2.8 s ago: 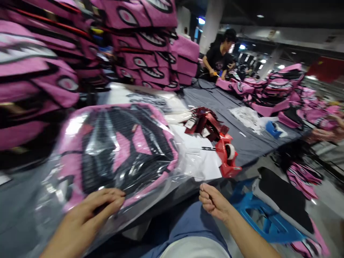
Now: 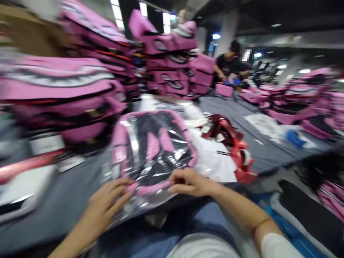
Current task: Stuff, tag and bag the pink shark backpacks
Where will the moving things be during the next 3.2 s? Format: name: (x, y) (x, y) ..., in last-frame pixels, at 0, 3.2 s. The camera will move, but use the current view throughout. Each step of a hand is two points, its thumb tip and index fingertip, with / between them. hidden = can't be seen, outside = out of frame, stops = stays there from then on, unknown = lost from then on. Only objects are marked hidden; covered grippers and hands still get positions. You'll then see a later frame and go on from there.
bunch of red hang tags: (221, 130) (216, 125)
right hand: (166, 195)/(174, 190) (221, 126)/(221, 122)

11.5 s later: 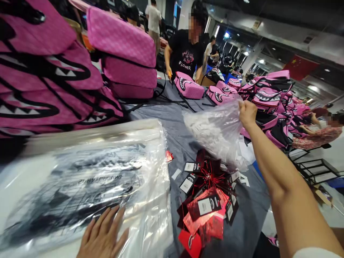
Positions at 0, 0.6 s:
clear bag of white packets: (216, 134) (168, 206)
left hand: (123, 234)/(122, 210) (123, 233)/(131, 214)
right hand: (240, 103)/(238, 110) (202, 162)/(210, 185)

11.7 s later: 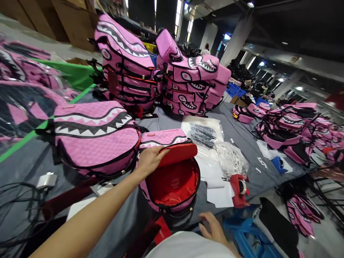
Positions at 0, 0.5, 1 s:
left hand: (167, 150)/(166, 152) (160, 170)/(158, 166) unknown
right hand: (198, 219)/(194, 213) (213, 217)/(214, 222) (197, 173)/(198, 167)

